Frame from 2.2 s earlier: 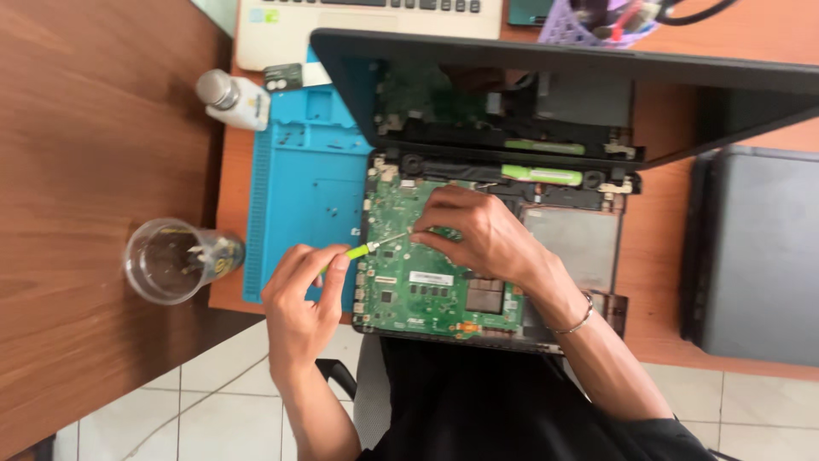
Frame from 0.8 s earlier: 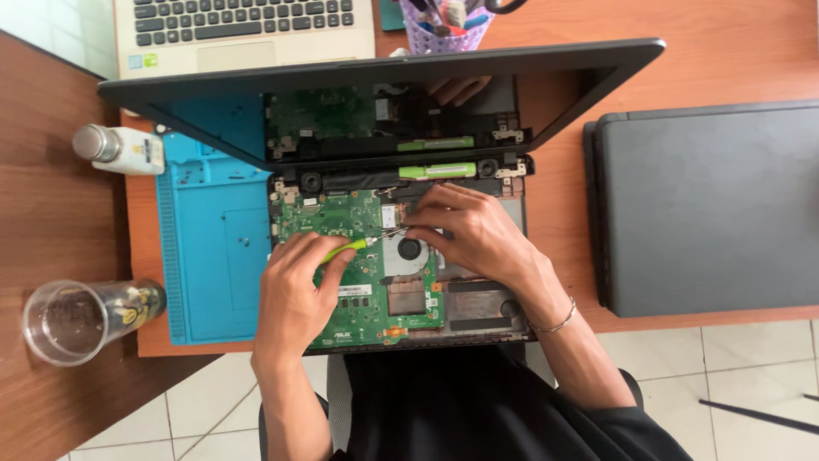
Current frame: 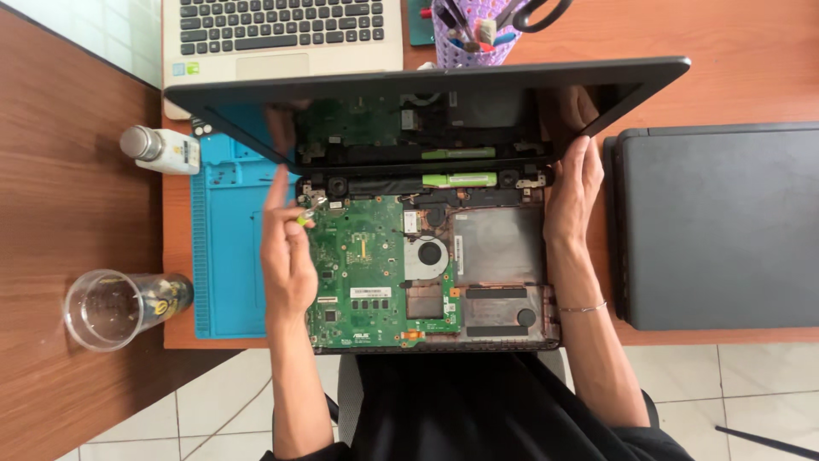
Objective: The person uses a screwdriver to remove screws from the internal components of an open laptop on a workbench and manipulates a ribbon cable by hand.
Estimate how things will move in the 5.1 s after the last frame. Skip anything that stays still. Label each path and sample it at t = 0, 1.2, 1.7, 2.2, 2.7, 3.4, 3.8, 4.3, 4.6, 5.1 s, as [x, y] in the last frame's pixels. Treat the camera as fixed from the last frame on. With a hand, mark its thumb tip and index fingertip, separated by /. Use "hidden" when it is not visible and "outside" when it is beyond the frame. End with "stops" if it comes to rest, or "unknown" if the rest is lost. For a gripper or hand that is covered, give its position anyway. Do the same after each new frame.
green-handled screwdriver: [306, 220] [325, 229] [332, 225] [354, 217] [446, 177] [487, 157] [483, 156] [505, 165] [508, 165] [511, 171]
open black laptop with exposed motherboard: [429, 202] [417, 206] [418, 197] [409, 188] [416, 176] [427, 169] [436, 165] stops
left hand: [294, 216]/[309, 212] [309, 228]/[324, 232] [320, 223]/[329, 230] [341, 216]/[342, 216] [437, 184]/[430, 178] [484, 163]/[463, 162] [473, 162]/[460, 160] [496, 170]/[481, 168] [499, 172]/[484, 169] [503, 175]/[489, 171]
right hand: [585, 139]/[560, 135] [566, 121]/[536, 133] [569, 113]/[550, 154] [537, 140]/[526, 148] [516, 185]/[536, 134] [511, 185]/[539, 129] [523, 170]/[564, 129] [526, 178]/[539, 159] [505, 190]/[521, 159] [502, 192]/[520, 179]

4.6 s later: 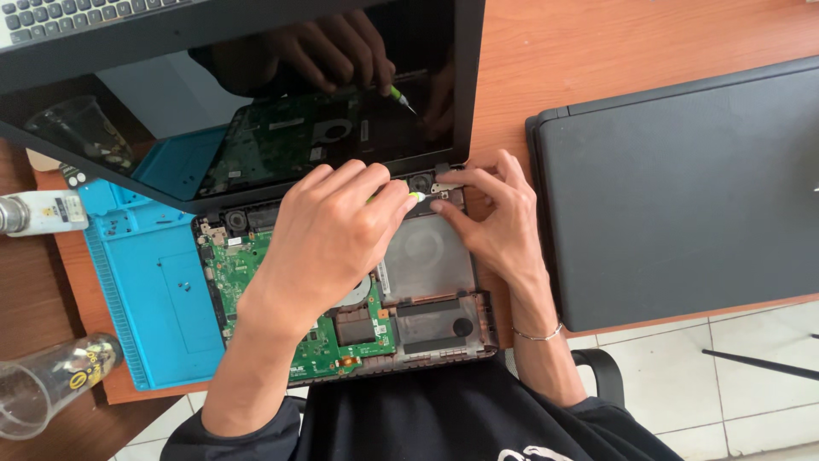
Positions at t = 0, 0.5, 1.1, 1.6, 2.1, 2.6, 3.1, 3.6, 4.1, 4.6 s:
left hand: [408, 205]/[388, 206] [412, 208]/[395, 208] [418, 204]/[402, 203] [416, 194]/[406, 192] [406, 191]/[405, 190] [412, 194]/[410, 196] [414, 195]/[414, 192] [425, 196]/[426, 188] [426, 195]/[426, 192] [411, 193]/[409, 189]
right hand: [433, 207]/[443, 173] [432, 207]/[448, 192] [431, 207]/[443, 195] [428, 203]/[443, 173] [456, 180]/[474, 150] [444, 192]/[467, 144] stops

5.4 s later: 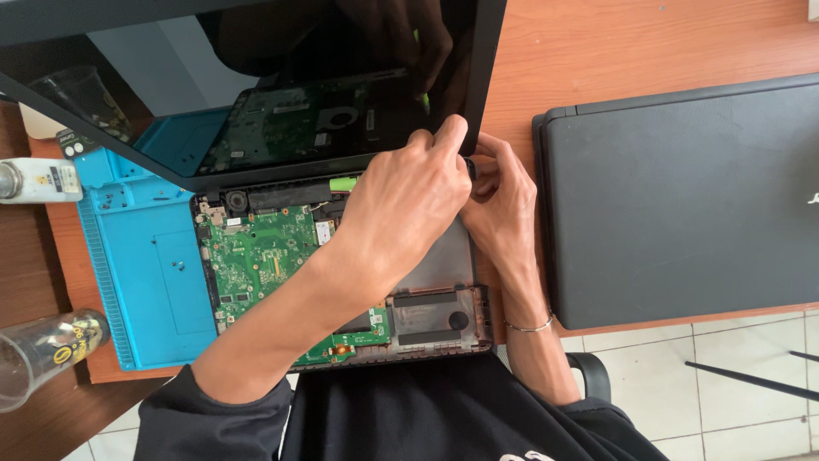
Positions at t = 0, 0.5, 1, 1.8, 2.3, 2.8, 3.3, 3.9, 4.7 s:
left hand: [428, 178]/[425, 175] [426, 176]/[427, 171] [426, 178]/[425, 171] [418, 174]/[412, 171] [420, 175]/[418, 167] [421, 177]/[422, 166] [434, 171]/[430, 159] [427, 173]/[429, 157] [438, 174]/[434, 169]

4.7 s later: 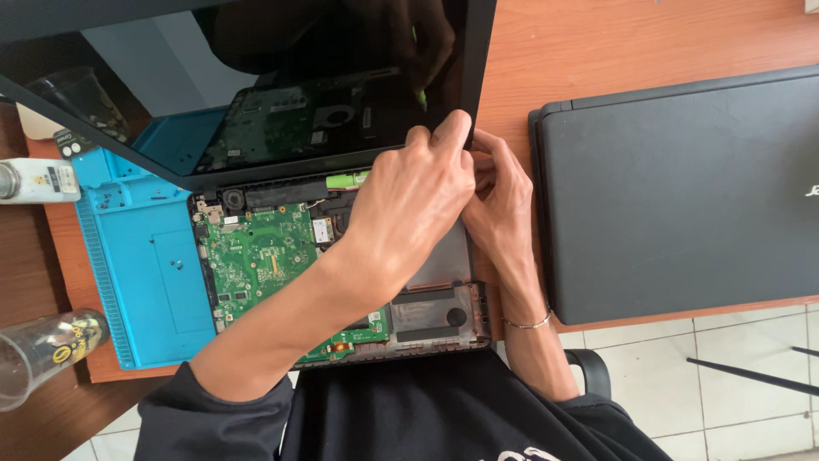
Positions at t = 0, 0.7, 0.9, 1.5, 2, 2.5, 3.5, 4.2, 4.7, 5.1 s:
left hand: [437, 171]/[432, 167] [418, 175]/[419, 167] [430, 171]/[427, 161] [428, 178]/[434, 158] [430, 174]/[434, 156] [431, 175]/[440, 160] [426, 169]/[431, 156] [427, 163]/[428, 155] [418, 164]/[418, 160] [414, 165]/[416, 158]
right hand: [454, 170]/[469, 131] [457, 172]/[471, 135] [460, 175]/[469, 132] [445, 174]/[469, 129] [443, 176]/[468, 129] [442, 176]/[468, 128] [487, 162]/[475, 132] [453, 173]/[467, 130] stops

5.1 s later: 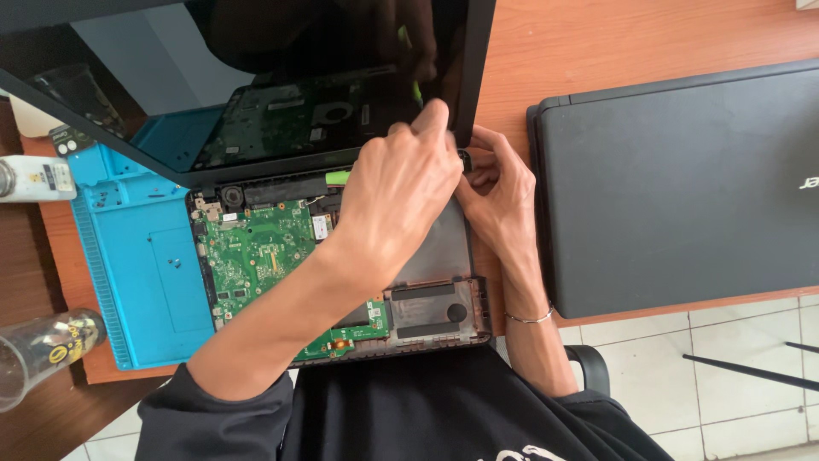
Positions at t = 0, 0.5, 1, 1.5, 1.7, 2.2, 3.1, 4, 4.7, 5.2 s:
left hand: [412, 162]/[415, 155] [425, 166]/[423, 161] [430, 164]/[423, 163] [421, 172]/[422, 164] [422, 173]/[421, 163] [418, 163]/[410, 159] [412, 160]/[407, 156] [401, 167]/[401, 152] [418, 159]/[414, 152] [421, 159]/[423, 148]
right hand: [449, 171]/[468, 126] [453, 171]/[471, 127] [453, 171]/[469, 127] [453, 172]/[472, 127] [453, 175]/[471, 128] [452, 183]/[472, 129] [448, 185]/[467, 155] [435, 186]/[444, 172] [453, 174]/[458, 166] [465, 171]/[462, 152]

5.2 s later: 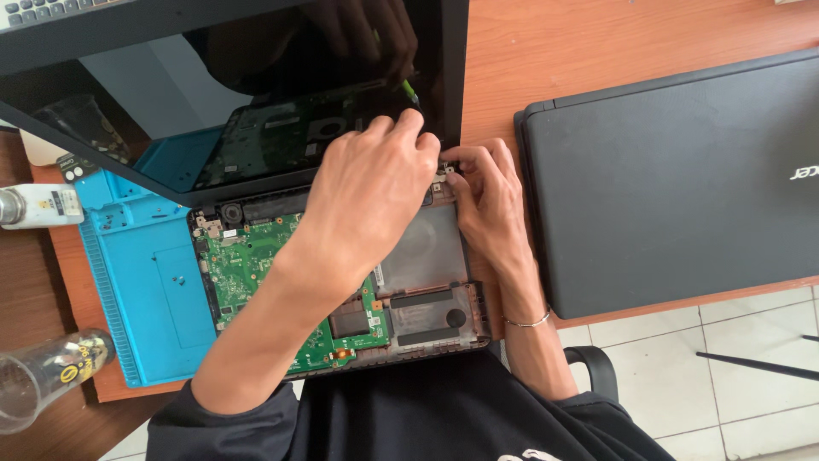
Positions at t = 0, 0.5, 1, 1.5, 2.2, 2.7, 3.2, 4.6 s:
left hand: [406, 166]/[408, 156] [423, 159]/[421, 155] [424, 159]/[423, 155] [431, 159]/[433, 152] [428, 162]/[431, 153] [428, 165]/[431, 153] [424, 162]/[424, 151] [423, 172]/[427, 155]
right hand: [453, 175]/[448, 157] [479, 158]/[470, 145] [472, 159]/[467, 146] [449, 174]/[463, 148] [447, 176]/[462, 147] [446, 178]/[461, 147] [439, 181]/[463, 146] [441, 184]/[464, 148]

